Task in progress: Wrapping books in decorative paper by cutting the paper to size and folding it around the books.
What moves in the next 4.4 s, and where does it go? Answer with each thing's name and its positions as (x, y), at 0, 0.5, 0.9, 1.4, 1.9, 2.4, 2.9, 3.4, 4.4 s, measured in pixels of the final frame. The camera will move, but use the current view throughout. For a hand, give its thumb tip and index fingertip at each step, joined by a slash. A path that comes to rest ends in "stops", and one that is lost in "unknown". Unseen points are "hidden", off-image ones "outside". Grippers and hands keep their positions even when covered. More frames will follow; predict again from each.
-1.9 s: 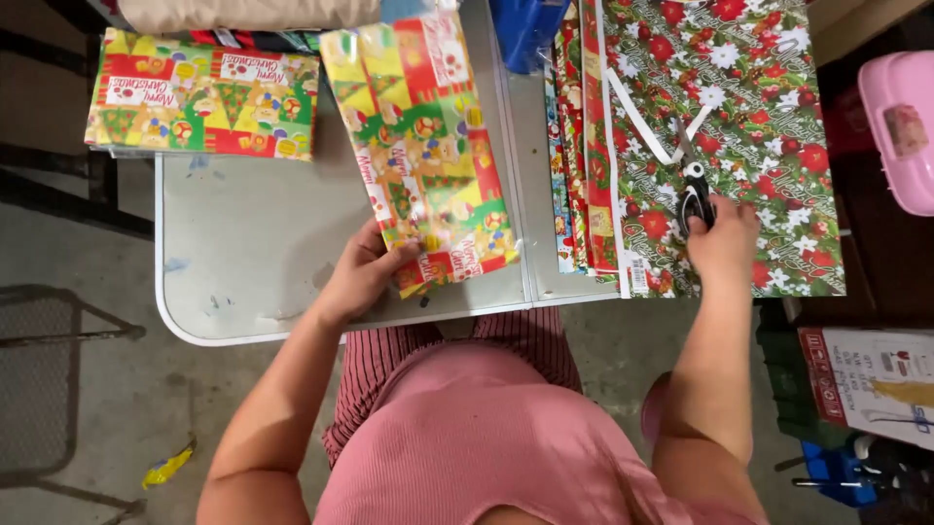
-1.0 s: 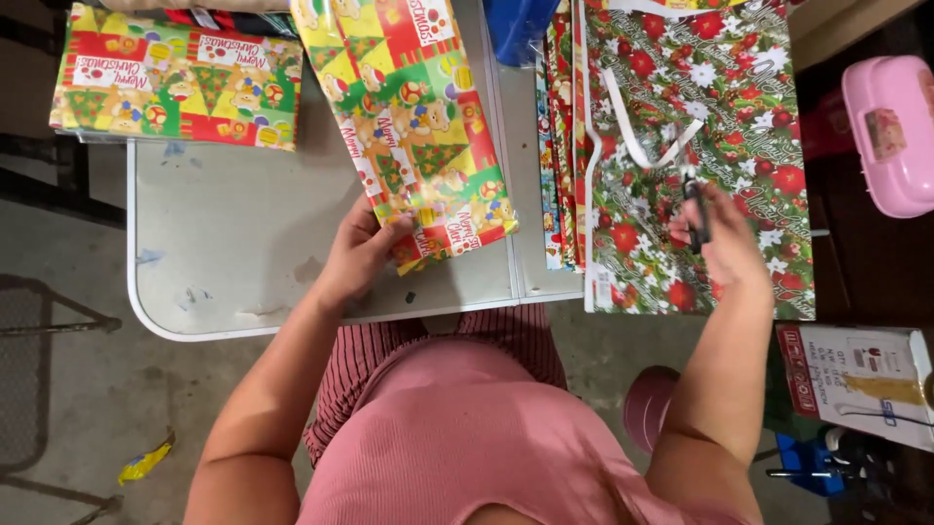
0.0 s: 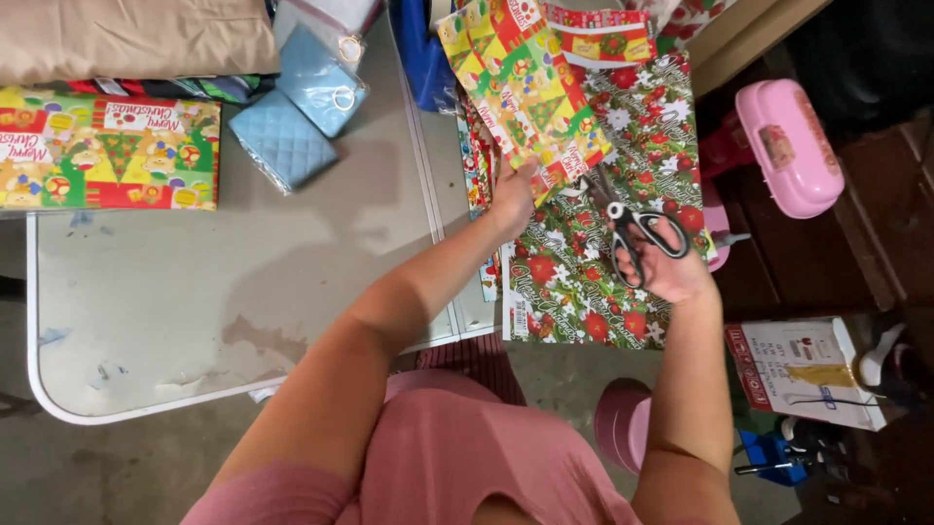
book wrapped in yellow, red and green Christmas paper: (522, 90) (540, 88) (310, 153) (255, 200) (268, 191) (278, 188) (271, 190) (244, 197) (313, 205)
black and white scissors: (616, 213) (663, 247) (485, 306) (432, 317) (440, 316) (447, 311) (440, 310) (436, 269) (459, 273)
left hand: (526, 163)/(516, 152) (534, 149)/(529, 143) (312, 242)/(311, 213) (257, 297)/(262, 268) (268, 292)/(275, 265) (269, 287)/(280, 260) (267, 288)/(274, 256) (250, 291)/(253, 256) (303, 309)/(310, 277)
right hand: (659, 213)/(623, 229) (681, 292)/(655, 270) (505, 381)/(466, 300) (450, 390)/(427, 313) (462, 391)/(436, 314) (457, 381)/(446, 310) (446, 370)/(439, 310) (446, 312)/(462, 275) (437, 299)/(425, 299)

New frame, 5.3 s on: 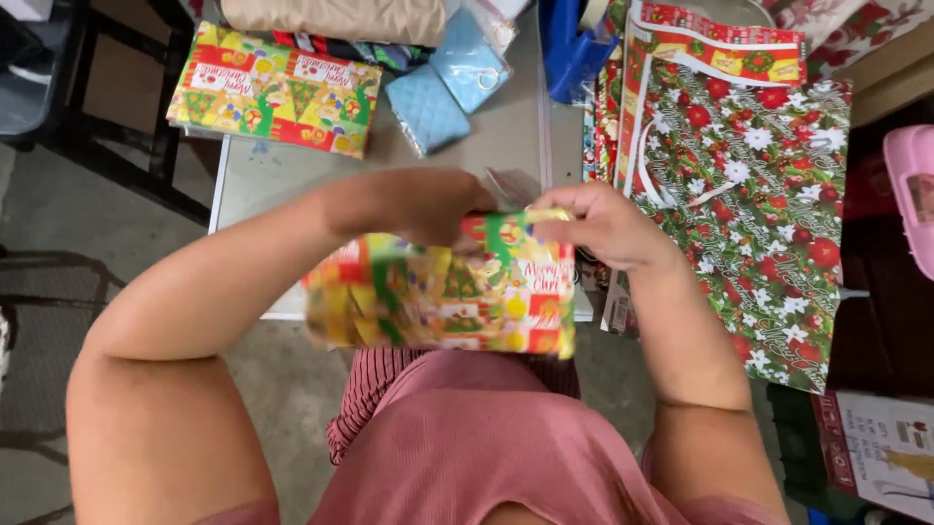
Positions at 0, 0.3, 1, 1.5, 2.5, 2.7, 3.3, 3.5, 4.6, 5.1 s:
book wrapped in yellow, red and green Christmas paper: (442, 284) (397, 206) (484, 243) (493, 249) (490, 239) (489, 240) (487, 239) (487, 239) (489, 235) (472, 239)
black and white scissors: (528, 209) (536, 212) (595, 223) (576, 223) (570, 214) (570, 214) (570, 214) (568, 213) (570, 202) (573, 194)
left hand: (487, 266)/(483, 235) (396, 165)/(394, 147) (456, 222)/(447, 205) (461, 219)/(454, 199) (455, 222)/(449, 200) (454, 223)/(447, 201) (452, 222)/(442, 195) (452, 221)/(441, 192) (449, 219)/(440, 190) (436, 220)/(424, 189)
right hand: (538, 230)/(529, 232) (565, 255)/(574, 226) (567, 282)/(579, 224) (571, 272)/(577, 217) (570, 248)/(582, 200) (571, 250)/(582, 202) (571, 249)/(581, 200) (570, 249)/(581, 201) (566, 239)/(581, 192) (575, 231)/(593, 202)

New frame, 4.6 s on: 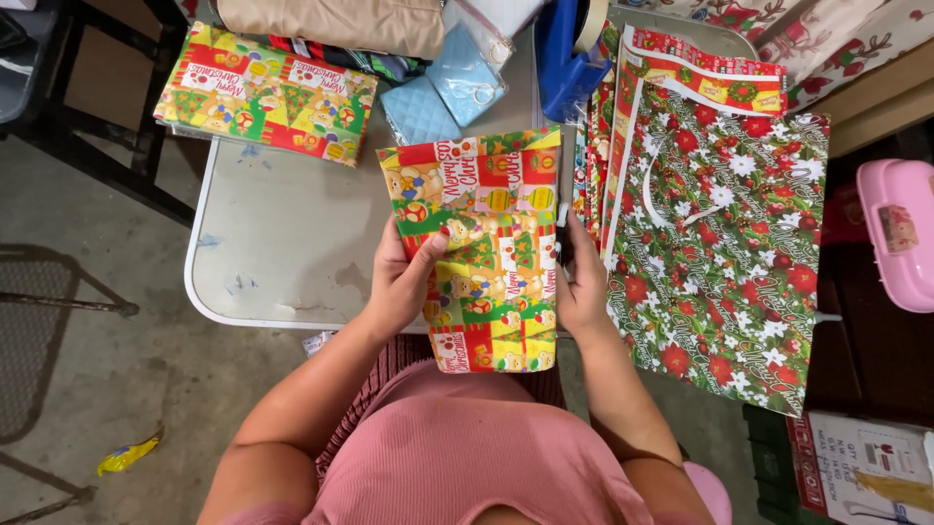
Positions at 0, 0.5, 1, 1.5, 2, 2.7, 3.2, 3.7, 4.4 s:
book wrapped in yellow, red and green Christmas paper: (480, 251) (463, 254) (485, 275) (496, 273) (439, 260) (476, 233) (462, 233) (457, 223) (457, 223)
black and white scissors: (562, 222) (564, 212) (561, 209) (556, 204) (550, 198) stops
left hand: (441, 233)/(433, 204) (427, 234)/(416, 202) (452, 253)/(446, 227) (465, 248)/(457, 222) (438, 193)/(437, 180) (440, 234)/(436, 183) (410, 367)/(436, 251) (418, 309)/(429, 287) (412, 317)/(412, 314)
right hand: (556, 257)/(572, 212) (564, 248)/(582, 221) (578, 183)/(551, 197) (579, 181)/(553, 187) (540, 217)/(541, 186) (478, 305)/(464, 292) (484, 292)/(484, 263) (503, 305)/(496, 289) (498, 313)/(500, 311)

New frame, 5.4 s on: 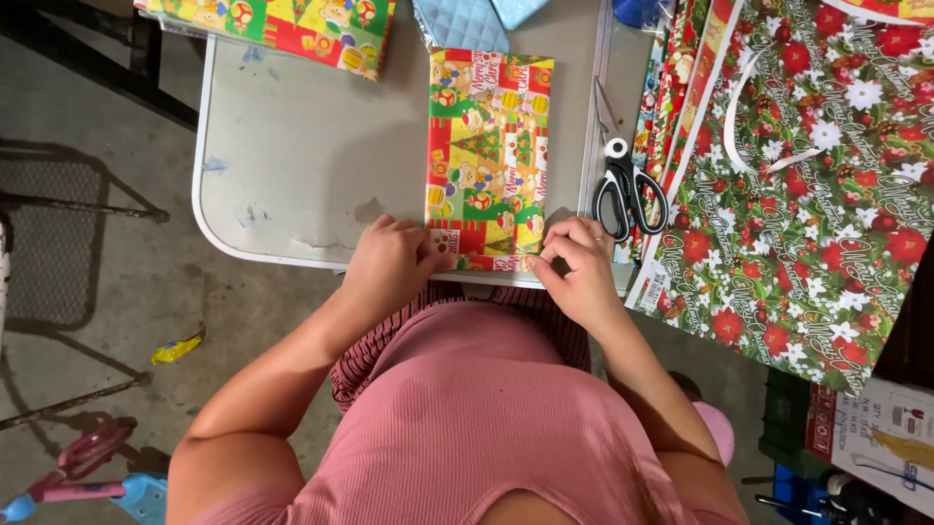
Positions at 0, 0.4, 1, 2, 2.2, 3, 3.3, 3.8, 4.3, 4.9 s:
left hand: (452, 259)/(423, 261) (453, 260)/(418, 257) (464, 282)/(472, 263) (445, 269)/(433, 268) (446, 259)/(424, 259) (464, 285)/(480, 266) (429, 284)/(442, 259) (440, 282)/(439, 269) (459, 277)/(467, 261) (451, 252)/(441, 250)
right hand: (529, 259)/(547, 269) (529, 263)/(522, 249) (528, 271)/(508, 261) (526, 280)/(530, 280) (532, 262)/(544, 274) (510, 267)/(499, 263) (552, 271)/(520, 263) (529, 284)/(533, 275) (511, 278)/(513, 263) (512, 255)/(523, 254)

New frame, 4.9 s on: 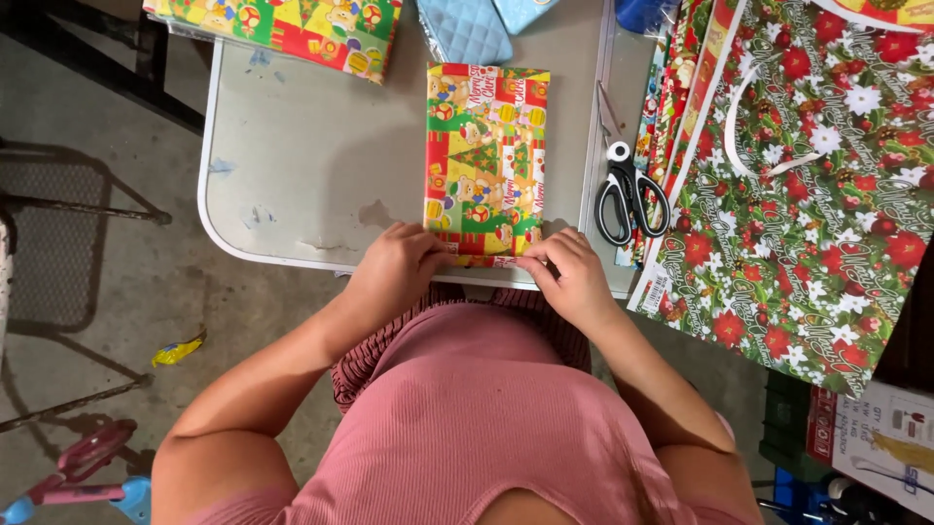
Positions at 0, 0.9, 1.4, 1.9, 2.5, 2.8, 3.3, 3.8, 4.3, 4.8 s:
strip of clear tape: hidden hidden hidden hidden hidden hidden hidden (676, 67) (600, 72) (683, 47)
left hand: (453, 256)/(443, 254) (460, 257)/(467, 249) (459, 295)/(481, 264) (457, 287)/(480, 261) (474, 277)/(505, 255) (481, 273)/(520, 256) (473, 267)/(518, 254) (494, 286)/(516, 255) (502, 289)/(515, 259) (497, 280)/(512, 258)
right hand: (514, 259)/(525, 258) (515, 255)/(510, 255) (545, 268)/(524, 255) (539, 255)/(542, 253) (528, 248)/(553, 245) (527, 263)/(550, 245) outside (692, 78)/(684, 103) (608, 69)/(600, 89) (693, 72)/(691, 99)

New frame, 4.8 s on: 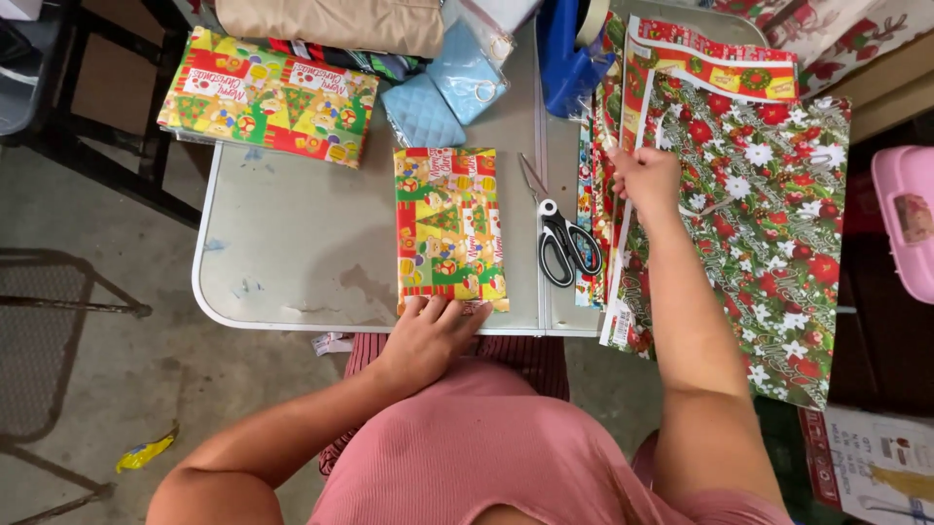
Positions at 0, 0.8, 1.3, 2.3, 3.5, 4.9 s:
strip of clear tape: (601, 134) (613, 167) (480, 310) (460, 311) stops
left hand: (474, 333)/(485, 310) (475, 338)/(482, 312) (467, 332)/(464, 306) (433, 305)/(424, 318) stops
right hand: (613, 151)/(616, 171) (618, 164)/(627, 189) (526, 317)/(540, 323) (484, 306)/(518, 313) (473, 309)/(522, 317) (451, 309)/(472, 286)

